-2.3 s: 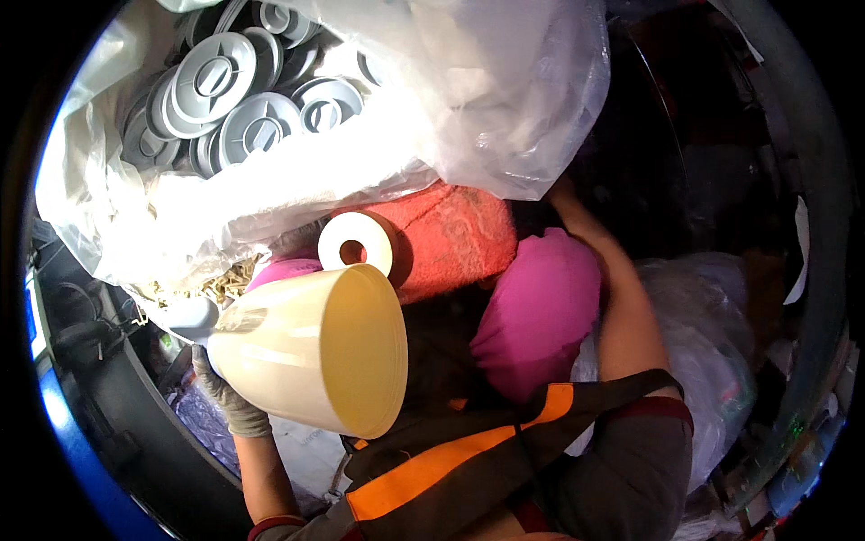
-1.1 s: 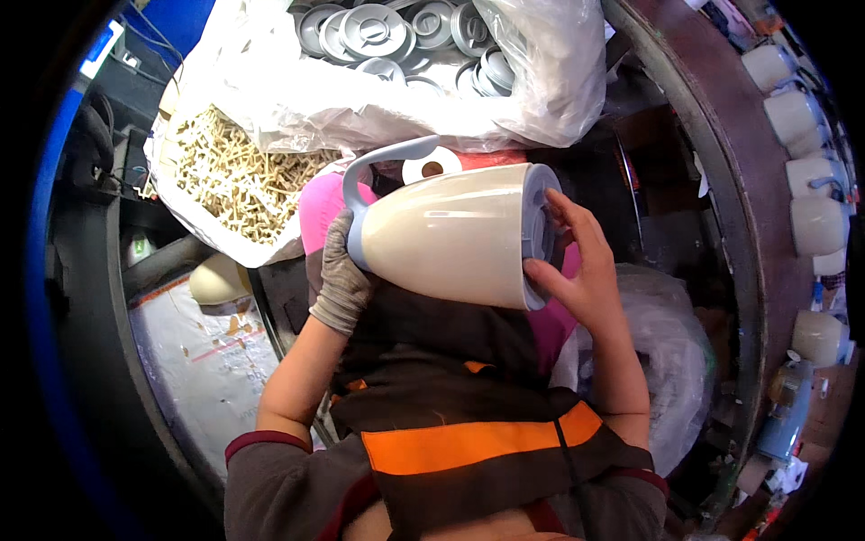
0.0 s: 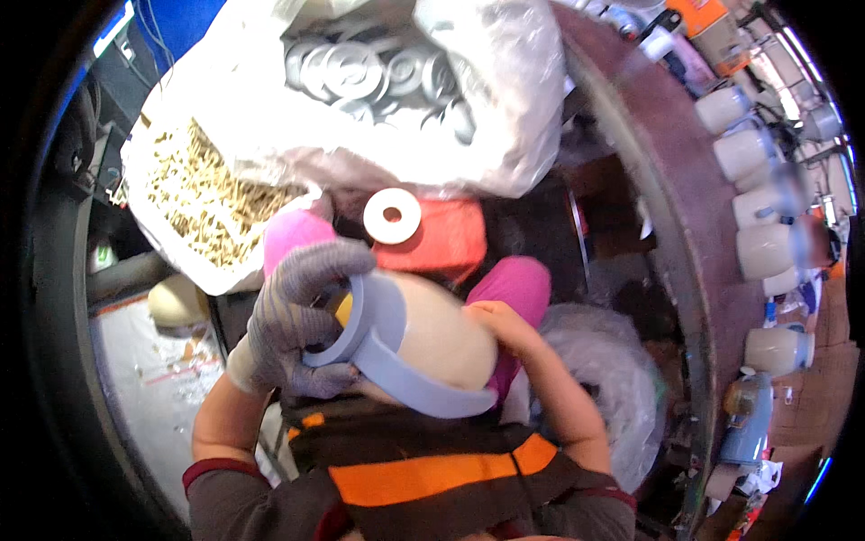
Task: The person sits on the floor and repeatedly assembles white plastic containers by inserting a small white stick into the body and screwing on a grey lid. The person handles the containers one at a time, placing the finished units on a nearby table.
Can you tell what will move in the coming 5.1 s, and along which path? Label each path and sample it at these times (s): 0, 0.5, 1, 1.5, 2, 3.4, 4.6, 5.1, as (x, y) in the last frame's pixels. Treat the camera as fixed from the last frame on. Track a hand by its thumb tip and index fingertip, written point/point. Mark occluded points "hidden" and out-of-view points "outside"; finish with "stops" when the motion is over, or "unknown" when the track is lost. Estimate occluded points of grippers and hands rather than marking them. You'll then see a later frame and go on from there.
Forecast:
cream plastic jug body: (435, 335) (626, 233) (754, 250) hidden hidden hidden hidden hidden
blue-grey jug top with handle: (374, 329) (735, 207) hidden hidden hidden hidden hidden hidden
cream plastic jug body: (177, 300) (177, 300) (152, 308) (151, 298) (206, 281) (372, 386) (396, 371) (416, 377)
small white plastic stick: hidden hidden hidden (161, 301) hidden (350, 298) hidden hidden
left hand: (365, 358)/(343, 327) (319, 226)/(332, 209) (175, 293)/(156, 278) (138, 319)/(130, 311) (208, 305)/(211, 277) (364, 338)/(351, 344) (376, 307)/(379, 298) (391, 310)/(419, 305)
right hand: (465, 311)/(458, 314) (745, 369)/(706, 343) (746, 240)/(758, 239) (587, 208)/(596, 183) (334, 260)/(335, 202) (404, 368)/(402, 339) (482, 319)/(484, 303) (481, 419)/(484, 416)

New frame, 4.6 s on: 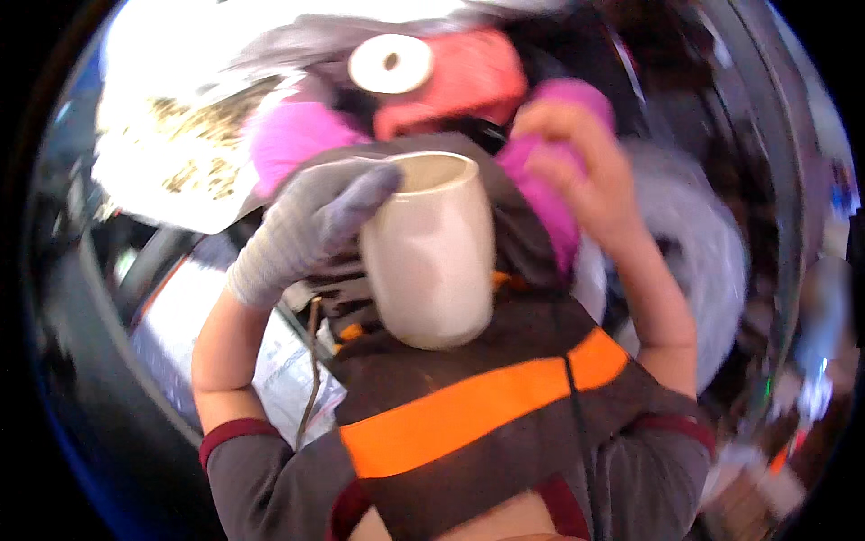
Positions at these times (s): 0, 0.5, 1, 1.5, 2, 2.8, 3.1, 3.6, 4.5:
cream plastic jug body: (427, 254) (446, 255) (453, 251) (456, 251) (434, 256) (438, 268) (438, 267) (443, 281) (414, 52)
blue-grey jug top with handle: hidden hidden hidden (610, 100) (450, 103) (438, 149) (429, 150) (455, 171) outside
left hand: (383, 174)/(392, 162) (404, 172)/(446, 156) (418, 166)/(447, 154) (440, 130)/(483, 140) (342, 101)/(429, 120) (380, 157)/(438, 139) (393, 158)/(432, 140) (436, 200)/(461, 159) outside
right hand: (535, 160)/(533, 136) (552, 282)/(555, 278) (612, 231)/(616, 228) (676, 209)/(681, 158) (556, 90)/(535, 66) (526, 138)/(512, 117) (512, 138)/(502, 118) (545, 138)/(515, 154) (512, 19)/(497, 13)

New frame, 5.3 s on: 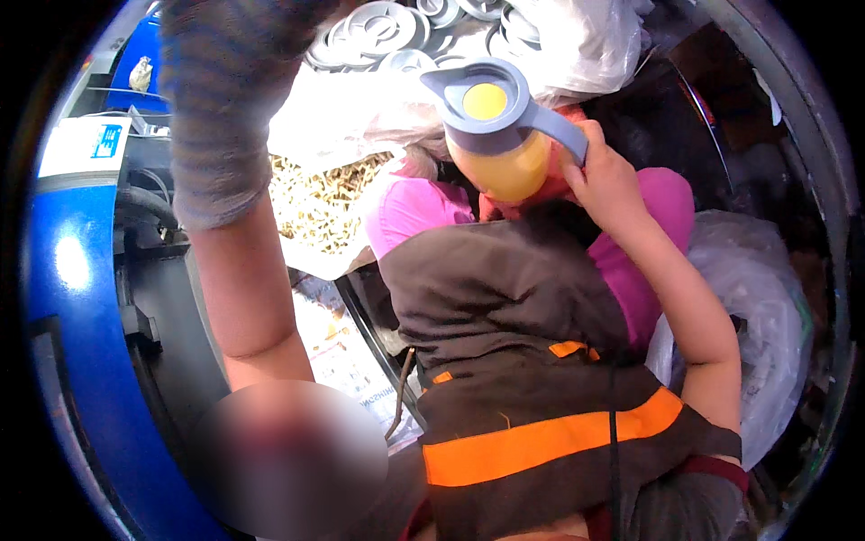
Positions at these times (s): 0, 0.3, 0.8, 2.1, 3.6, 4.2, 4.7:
cream plastic jug body: (500, 165) (509, 170) (541, 143) (503, 216) (482, 154) (514, 195) (514, 178)
blue-grey jug top with handle: (489, 108) (538, 123) (543, 74) (437, 168) (385, 187) (405, 191) (388, 193)
round grey screw lid: hidden hidden hidden hidden (603, 128) (612, 191) (636, 160)
round tapping block: (464, 70) (496, 78) outside hidden hidden hidden hidden
left hand: outside (523, 97)/(499, 34) outside (442, 143)/(453, 138) (358, 180)/(377, 160) (384, 173)/(404, 160) (364, 171)/(397, 161)
right hand: (563, 157)/(574, 131) (568, 154)/(578, 130) (602, 139)/(615, 128) (500, 76)/(509, 76) (610, 147)/(594, 117) (597, 234)/(620, 143) (611, 174)/(606, 143)

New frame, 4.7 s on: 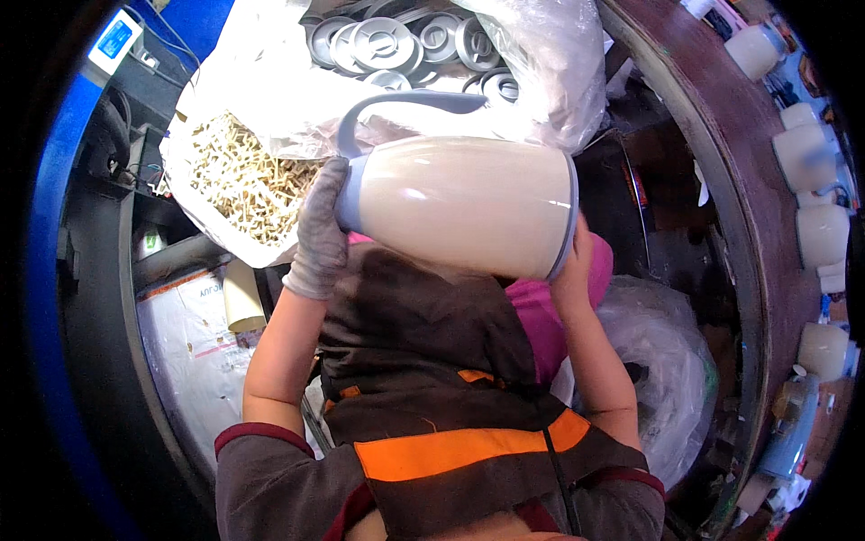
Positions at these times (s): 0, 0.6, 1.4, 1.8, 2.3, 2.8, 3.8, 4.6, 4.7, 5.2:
cream plastic jug body: (464, 207) (625, 246) hidden hidden hidden hidden hidden hidden hidden hidden
blue-grey jug top with handle: (351, 189) (708, 148) hidden hidden hidden hidden hidden hidden hidden hidden
cream plastic jug body: (243, 298) (245, 290) (246, 286) (214, 281) (402, 210) (424, 348) (422, 326) (419, 337) (424, 335) (432, 332)
small white plastic stick: hidden hidden hidden (192, 252) (448, 191) hidden hidden hidden hidden hidden
left hand: (339, 162)/(367, 163) (413, 154)/(421, 130) (232, 282)/(232, 289) (195, 323)/(203, 310) (326, 207)/(339, 195) (429, 292)/(420, 271) (406, 235)/(415, 261) (437, 260)/(453, 250) (442, 259)/(459, 248) (447, 251)/(460, 255)
right hand: (546, 223)/(546, 198) (726, 340)/(690, 330) (685, 164)/(700, 149) (578, 165)/(576, 148) (403, 292)/(481, 160) (448, 321)/(441, 262) (546, 277)/(545, 263) (560, 412)/(551, 412) (563, 406)/(551, 407) (615, 403)/(648, 363)

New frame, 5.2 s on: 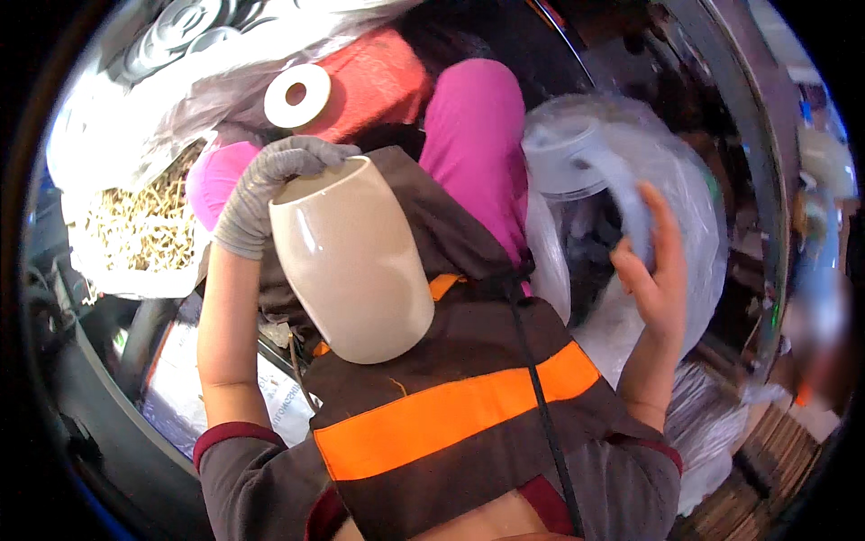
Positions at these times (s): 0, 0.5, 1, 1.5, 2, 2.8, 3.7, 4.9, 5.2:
cream plastic jug body: (353, 261) (337, 281) (353, 275) (349, 280) (353, 293) (357, 292) (331, 96) (374, 101) (388, 150)
blue-grey jug top with handle: (570, 160) (308, 133) (297, 169) (301, 170) (310, 190) (336, 190) (345, 39) outside (350, 58)
left hand: (313, 166)/(331, 161) (228, 157)/(301, 151) (226, 176)/(285, 149) (215, 184)/(297, 152) (277, 223)/(313, 185) (276, 193)/(293, 143) outside (287, 35)/(275, 23) (279, 49)/(292, 52)
right hand: (614, 254)/(638, 191) (382, 79)/(369, 68) (348, 128)/(339, 119) (351, 128)/(342, 121) (358, 149)/(349, 137) (399, 139)/(446, 167) (363, 49)/(364, 28) (476, 19)/(471, 20) (427, 43)/(429, 48)

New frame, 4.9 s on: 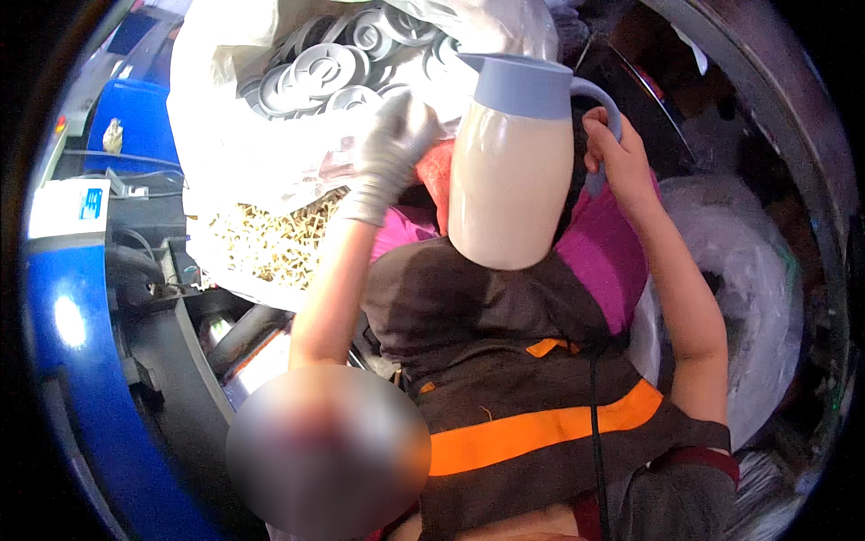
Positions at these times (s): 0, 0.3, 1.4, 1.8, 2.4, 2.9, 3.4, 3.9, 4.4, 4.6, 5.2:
cream plastic jug body: (510, 187) (519, 231) (460, 241) (449, 229) (418, 139) (428, 169) (472, 219) (488, 233) (490, 221) (475, 270) hidden
blue-grey jug top with handle: (524, 87) (490, 144) (404, 187) (384, 184) (337, 164) (336, 199) (377, 227) (384, 232) (370, 247) (367, 249) hidden
round grey screw lid: (322, 69) (322, 69) (344, 60) (391, 43) (529, 367) (547, 364) (548, 215) (567, 240) (601, 198) hidden hidden
left hand: (435, 114)/(422, 99) (427, 124)/(436, 126) (404, 164)/(423, 170) (377, 159)/(399, 163) (320, 164)/(345, 143) (318, 192)/(340, 173) (354, 215)/(377, 199) (365, 211)/(388, 199) (345, 243)/(374, 217) (353, 252)/(377, 226) (356, 208)/(366, 193)
right hand: (592, 120)/(587, 119) (553, 141)/(555, 144) (361, 96)/(361, 95) (424, 20)/(431, 14) (532, 372)/(522, 341) (544, 354)/(537, 321) (572, 234)/(575, 156) (575, 252)/(577, 182) (569, 188)/(556, 170) (577, 182)/(562, 187) unknown

